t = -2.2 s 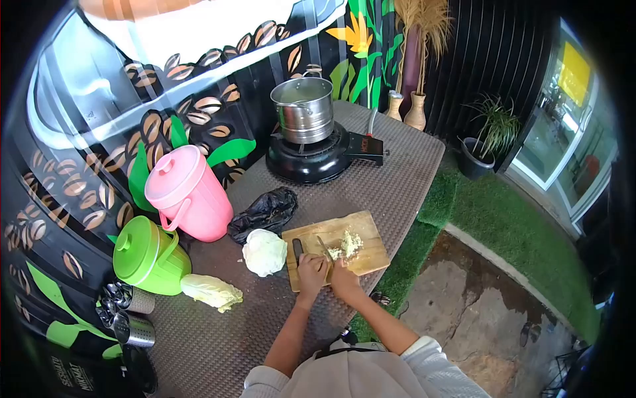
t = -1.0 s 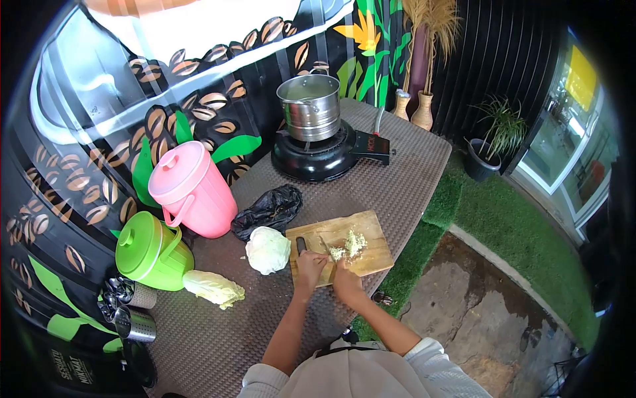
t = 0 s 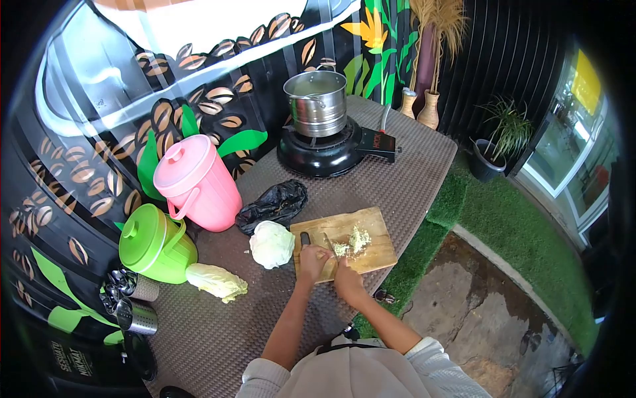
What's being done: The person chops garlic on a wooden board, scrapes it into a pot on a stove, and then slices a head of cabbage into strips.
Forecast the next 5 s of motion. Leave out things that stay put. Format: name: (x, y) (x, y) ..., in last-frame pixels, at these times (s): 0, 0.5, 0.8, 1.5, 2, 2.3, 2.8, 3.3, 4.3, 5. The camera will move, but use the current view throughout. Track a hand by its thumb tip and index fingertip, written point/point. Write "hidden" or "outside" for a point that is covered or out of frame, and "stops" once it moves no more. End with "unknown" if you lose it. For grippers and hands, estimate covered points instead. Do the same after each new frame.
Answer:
black-handled kitchen knife: (333, 250) (331, 247) (331, 247) (352, 244) (347, 245) (347, 246) (346, 244) (342, 246) (330, 250) (331, 254)
right hand: (338, 277)/(344, 264) (336, 270)/(342, 260) (337, 273)/(343, 263) (360, 260)/(364, 252) (351, 275)/(359, 257) (349, 273)/(357, 262) (352, 271)/(357, 256) (344, 270)/(354, 257) (334, 271)/(340, 263) (335, 276)/(341, 267)

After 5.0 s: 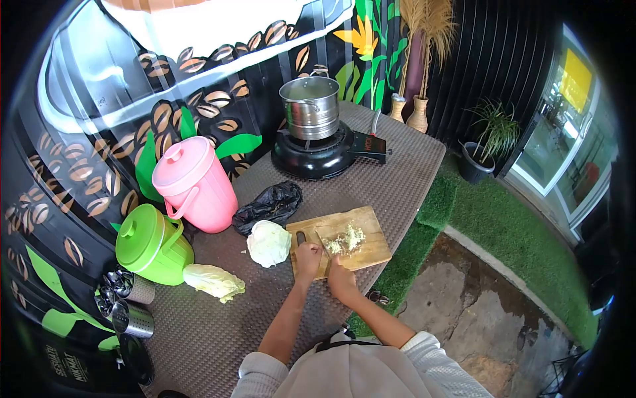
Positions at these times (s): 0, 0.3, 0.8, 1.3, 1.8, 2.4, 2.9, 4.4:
black-handled kitchen knife: (327, 251) (331, 245) (344, 248) (349, 253) (354, 247) (358, 254) (362, 250) (367, 254)
left hand: (321, 248)/(320, 248) (318, 248)/(318, 247) (325, 249)/(323, 246) (328, 254)/(327, 251) (350, 254)/(351, 246) (352, 253)/(349, 239) (337, 245)/(334, 244) (342, 250)/(339, 247)
right hand: (332, 272)/(337, 263) (336, 263)/(343, 256) (348, 262)/(355, 259) (355, 262)/(361, 261) (363, 256)/(360, 265) (367, 261)/(364, 271) (371, 260)/(375, 263) (376, 269)/(385, 266)

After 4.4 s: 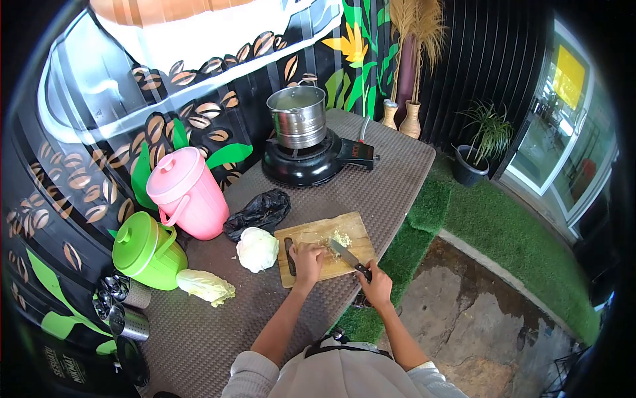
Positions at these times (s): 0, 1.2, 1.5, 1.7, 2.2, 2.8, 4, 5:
wooden cutting board: (325, 250) (324, 249) (324, 249) (325, 250) (326, 242) (313, 137) (272, 81) (274, 73)
black-handled kitchen knife: (351, 259) (354, 250) (355, 240) (362, 236) (371, 231) (359, 110) (308, 91) (298, 92)
chopped garlic: (340, 241) (340, 241) (335, 244) (338, 246) (344, 236) (326, 119) (288, 70) (300, 84)
left hand: (327, 255)/(324, 252) (305, 255)/(298, 245) (313, 256)/(295, 244) (308, 247)/(292, 241) (318, 235)/(306, 232) (288, 124)/(290, 130) (256, 47)/(250, 63) (265, 46)/(259, 54)
right hand: (360, 274)/(369, 270) (359, 261)/(367, 261) (360, 249)/(368, 250) (366, 244)/(371, 248) (376, 241)/(378, 243) (370, 114)/(371, 120) (310, 94)/(312, 91) (296, 100)/(301, 100)

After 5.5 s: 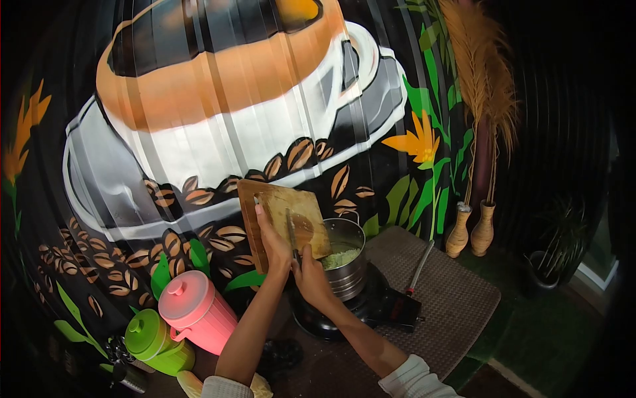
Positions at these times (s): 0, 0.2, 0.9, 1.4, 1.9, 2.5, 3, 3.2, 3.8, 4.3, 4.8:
wooden cutting board: (284, 225) (282, 224) (279, 225) (280, 222) (283, 231) (276, 236) (277, 234) (267, 235) (298, 359) outside outside
black-handled kitchen knife: (293, 242) (320, 248) (325, 247) (327, 253) (344, 243) (350, 272) (340, 269) (371, 279) (371, 345) outside outside
left hand: (254, 207)/(266, 199) (250, 207)/(261, 200) (242, 216)/(245, 204) (214, 222)/(236, 209) (212, 219)/(227, 218) (205, 225)/(223, 223) (196, 218)/(232, 224) (187, 225)/(222, 227) (192, 346)/(244, 343) (262, 397)/outside outside
right hand: (294, 261)/(303, 255) (312, 258)/(321, 255) (322, 254)/(328, 253) (336, 270)/(338, 270) (353, 267)/(355, 251) (361, 292)/(360, 273) (354, 285)/(349, 287) (380, 296)/(378, 296) (379, 368)/(377, 366) outside outside

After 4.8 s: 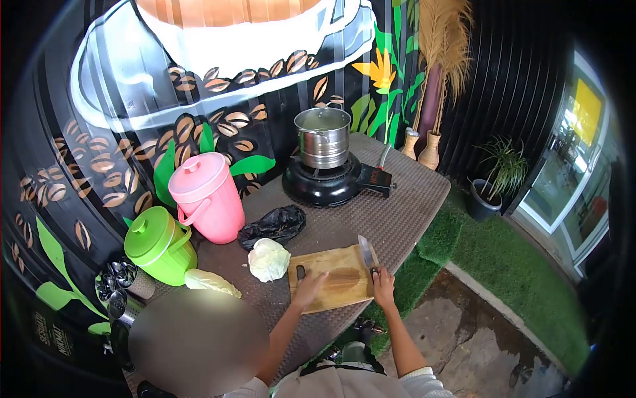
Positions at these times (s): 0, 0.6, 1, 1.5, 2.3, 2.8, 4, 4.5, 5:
black-handled kitchen knife: (369, 259) (354, 273) (332, 273) (339, 272) (355, 279) (346, 268) (336, 282) stops
cabbage wedge: hidden hidden hidden (278, 237) (336, 278) stops
left hand: (324, 273)/(314, 269) (315, 284)/(315, 275) (280, 259)/(266, 243) (273, 235)/(271, 235) (332, 278)/(326, 270) (328, 266)/(325, 264) stops
right hand: (375, 274)/(376, 273) (354, 287)/(362, 278) (336, 289)/(343, 280) (347, 286)/(352, 278) (357, 290)/(361, 287) (351, 286)/(355, 280) (340, 304)/(346, 294) (332, 295)/(340, 289) (338, 297)/(344, 294)

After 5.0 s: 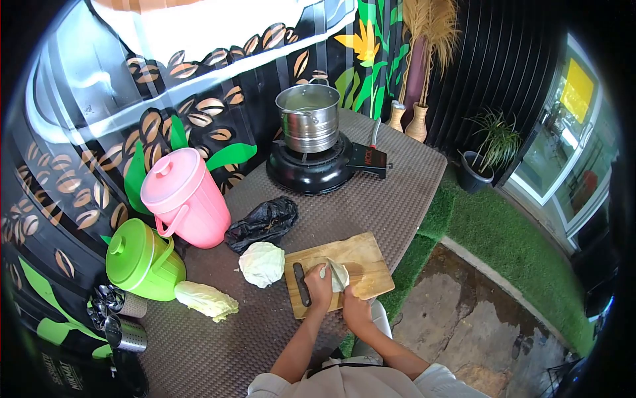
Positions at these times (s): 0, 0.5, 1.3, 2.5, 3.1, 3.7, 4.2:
black-handled kitchen knife: (339, 279) (342, 283) (344, 277) (351, 275) (326, 274) (379, 274) (364, 275)
cabbage wedge: (337, 276) (337, 272) (339, 268) (343, 266) (343, 266) (342, 262) (337, 271)
small cabbage offcut: hidden hidden hidden (326, 272) (263, 266) hidden hidden
left hand: (328, 267)/(325, 265) (327, 266)/(325, 264) (326, 266)/(322, 263) (326, 266)/(320, 259) (270, 267)/(268, 255) (357, 280)/(350, 268) (333, 277)/(323, 271)
right hand: (344, 298)/(350, 294) (349, 305)/(355, 300) (350, 293)/(356, 292) (357, 293)/(363, 293) (333, 291)/(336, 291) (378, 289)/(378, 292) (367, 292)/(369, 290)

